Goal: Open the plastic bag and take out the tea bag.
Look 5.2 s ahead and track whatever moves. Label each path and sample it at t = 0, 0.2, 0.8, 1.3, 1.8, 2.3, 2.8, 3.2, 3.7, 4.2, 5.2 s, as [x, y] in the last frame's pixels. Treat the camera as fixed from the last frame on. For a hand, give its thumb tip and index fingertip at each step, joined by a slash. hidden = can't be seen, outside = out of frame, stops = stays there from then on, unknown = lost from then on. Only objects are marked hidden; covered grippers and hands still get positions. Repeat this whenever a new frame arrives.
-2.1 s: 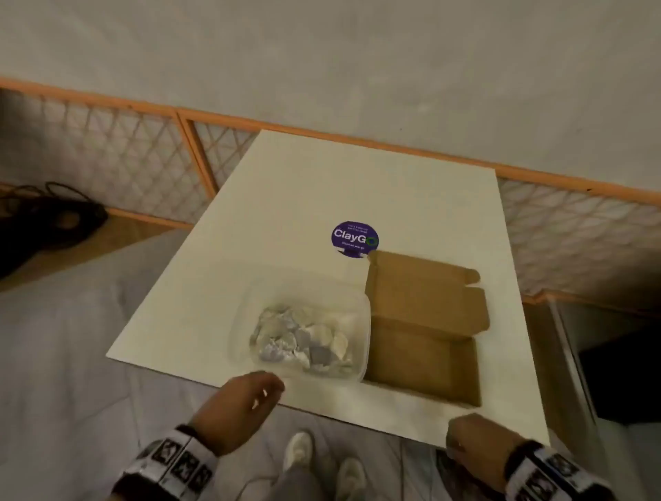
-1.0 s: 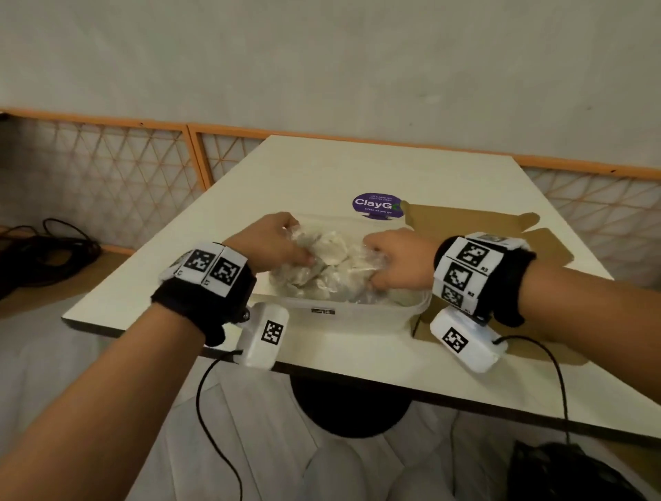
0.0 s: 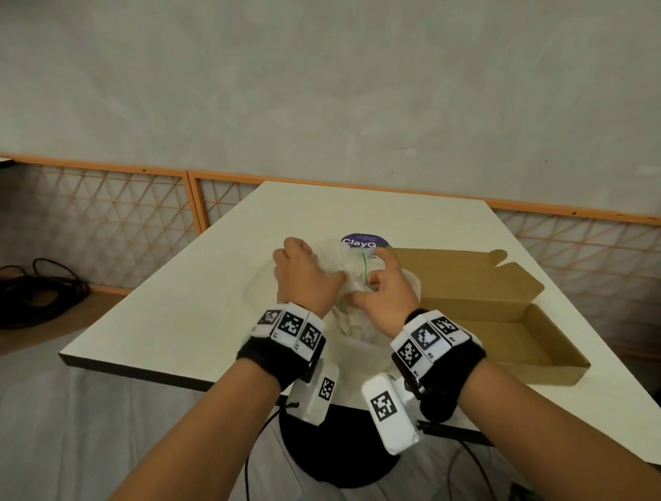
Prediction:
clear zip plastic bag of tea bags: [349, 289] [356, 280] [364, 281] [376, 280] [372, 273] [360, 269] [365, 271] [364, 273] [365, 269] [376, 264] [365, 250]
left hand: [341, 271]/[310, 252] [356, 251]/[344, 271] [355, 252]/[361, 253] [345, 258]/[356, 261] [323, 237]/[346, 244] [318, 253]/[332, 248] [332, 261]/[324, 248] [315, 247]/[321, 251] [340, 238]/[341, 257] [353, 246]/[351, 252] [331, 240]/[351, 243]
right hand: [341, 293]/[363, 248] [344, 280]/[341, 266] [355, 262]/[365, 237] [406, 242]/[405, 243] [385, 252]/[409, 249] [421, 334]/[413, 345] [382, 250]/[400, 252] [415, 258]/[401, 253] [392, 236]/[371, 246] [410, 236]/[394, 249] [397, 236]/[395, 249]

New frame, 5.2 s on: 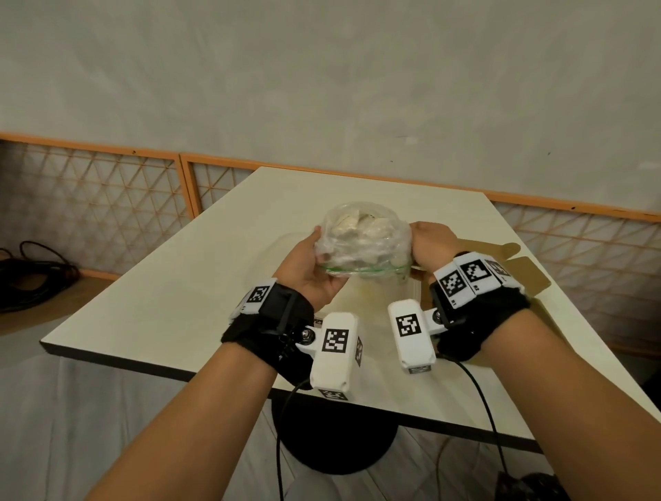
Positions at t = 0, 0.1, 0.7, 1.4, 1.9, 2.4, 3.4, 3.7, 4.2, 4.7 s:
clear zip plastic bag of tea bags: [364, 241] [360, 232] [360, 231] [362, 249] [373, 235] [371, 233] [362, 239] [367, 237] [362, 255] [356, 288]
left hand: [328, 229]/[348, 234] [319, 227]/[340, 225] [322, 206]/[340, 229] [330, 217]/[349, 232] [335, 184]/[331, 218] [342, 258]/[337, 247] [345, 204]/[361, 215] [358, 229]/[357, 241] [336, 268]/[343, 258] [326, 265]/[332, 260]
right hand: [396, 227]/[394, 241] [403, 212]/[402, 245] [411, 225]/[405, 223] [392, 231]/[388, 236] [383, 207]/[386, 211] [396, 197]/[404, 213] [377, 212]/[371, 227] [382, 208]/[395, 196] [360, 236]/[370, 224] [382, 266]/[370, 257]

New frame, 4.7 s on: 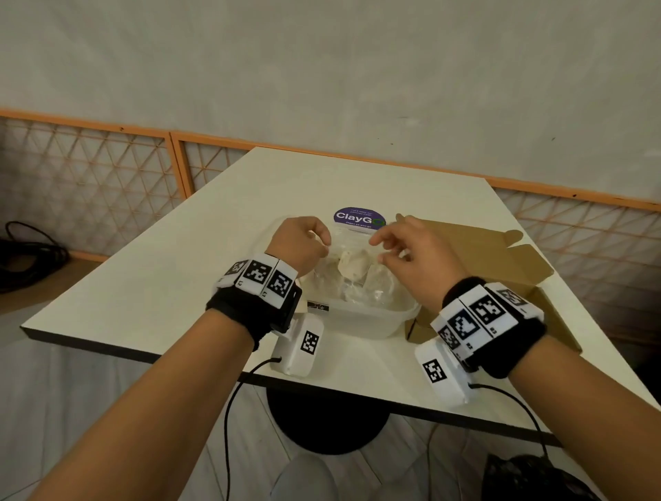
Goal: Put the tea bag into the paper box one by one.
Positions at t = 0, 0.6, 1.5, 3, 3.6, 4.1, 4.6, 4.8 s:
clear zip plastic bag of tea bags: [354, 275] [354, 289] [363, 275] stops
tangled bunch of tea bags: [353, 265] [356, 275] [364, 220] [365, 168] [336, 239] [314, 219] [352, 212] [326, 224]
left hand: [323, 250]/[329, 245] [327, 294]/[350, 256] [370, 230]/[363, 191] [338, 143]/[335, 159] [346, 228]/[352, 235] [310, 203]/[324, 205] [361, 201]/[359, 197] [334, 211]/[337, 210]
right hand: [382, 252]/[369, 242] [368, 284]/[357, 268] [359, 213]/[363, 213] [375, 154]/[380, 152] [382, 280]/[382, 264] [385, 254]/[382, 258] [398, 205]/[401, 184] [389, 258]/[384, 268]

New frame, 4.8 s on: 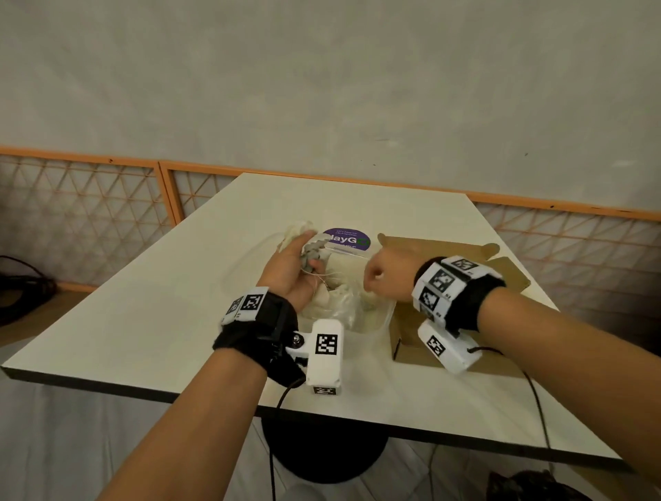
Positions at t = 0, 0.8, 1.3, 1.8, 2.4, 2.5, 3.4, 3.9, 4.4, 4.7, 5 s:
open brown cardboard box: [454, 308] [454, 308] [454, 308] [459, 308] [519, 380] [522, 388] [499, 380] stops
tangled bunch of tea bags: [307, 248] [326, 243] [285, 198] [331, 242] [342, 324] [345, 340] [372, 346] [370, 346] [367, 341] [356, 335] [363, 346]
left hand: [314, 235]/[317, 234] [335, 214]/[346, 224] [301, 189]/[301, 186] [345, 241]/[347, 235] [359, 313]/[374, 310] [358, 328]/[364, 322] [392, 342]/[399, 335] [377, 324]/[397, 340] [376, 321]/[394, 332] [369, 325]/[374, 330] [384, 348]/[386, 338]
right hand: [370, 278]/[367, 288] [351, 240]/[331, 235] [323, 271]/[317, 266] [447, 352]/[439, 343] [465, 390]/[441, 378] [465, 398]/[443, 386] [388, 334]/[382, 331] [391, 329]/[389, 316] [405, 322]/[403, 319] [393, 333]/[394, 332] [382, 338]/[380, 321]

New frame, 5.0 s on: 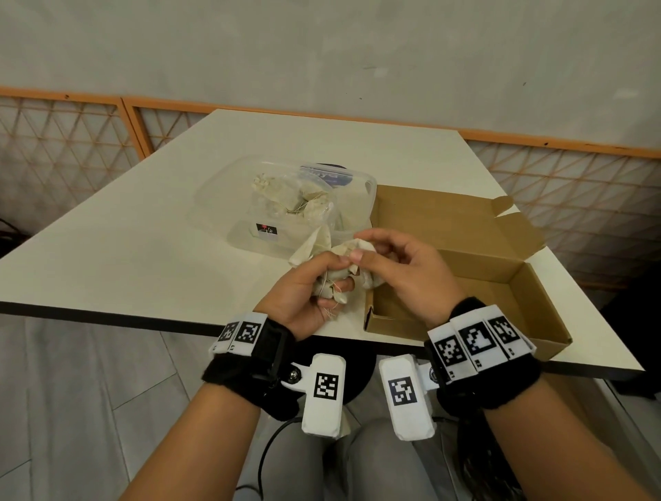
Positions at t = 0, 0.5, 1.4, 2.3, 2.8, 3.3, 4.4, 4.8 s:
tangled bunch of tea bags: [333, 263] [332, 259] [317, 257] [316, 257] [252, 253] [284, 254] [330, 252] [364, 200]
white tea bag with string: hidden [374, 248] [415, 248] [395, 255] [305, 275] [356, 256] [386, 260] [445, 257]
left hand: [354, 265]/[358, 257] [358, 245]/[364, 238] [335, 241]/[339, 246] [326, 239]/[336, 249] [258, 226]/[281, 234] [295, 234]/[303, 239] [349, 242]/[351, 242] [392, 197]/[386, 199]
right hand: [351, 253]/[351, 238] [372, 243]/[376, 236] [415, 226]/[411, 223] [389, 217]/[386, 211] [315, 302]/[313, 293] [364, 251]/[351, 241] [385, 245]/[385, 250] [440, 236]/[433, 227]

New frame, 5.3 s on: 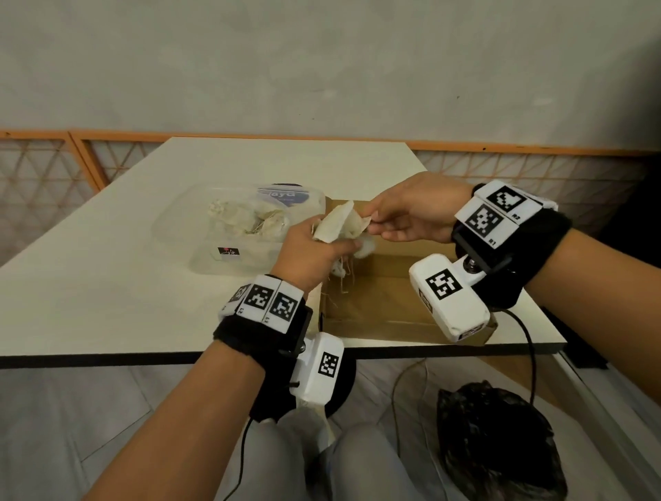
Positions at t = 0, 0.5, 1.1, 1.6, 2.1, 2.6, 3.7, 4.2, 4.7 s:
tangled bunch of tea bags: [339, 229] [308, 239] [277, 274] [278, 275] [278, 277] [300, 282] [281, 280] stops
white tea bag with string: [364, 246] [356, 243] [341, 266] [336, 265] [328, 265] [324, 272] stops
white tea bag with string: hidden hidden hidden hidden hidden [310, 247] [350, 263] [348, 276] [347, 275]
left hand: [361, 244]/[350, 232] [338, 242]/[333, 245] [297, 262]/[298, 267] [300, 264]/[299, 266] [288, 257]/[302, 263] [306, 266]/[321, 264] [280, 255]/[303, 263] stops
right hand: [372, 219]/[360, 215] [362, 232]/[363, 229] [350, 252]/[349, 245] [340, 255]/[345, 246] [336, 245]/[339, 235] [314, 246]/[318, 241] [356, 253]/[343, 234] [350, 264]/[346, 253] [345, 259]/[342, 249]

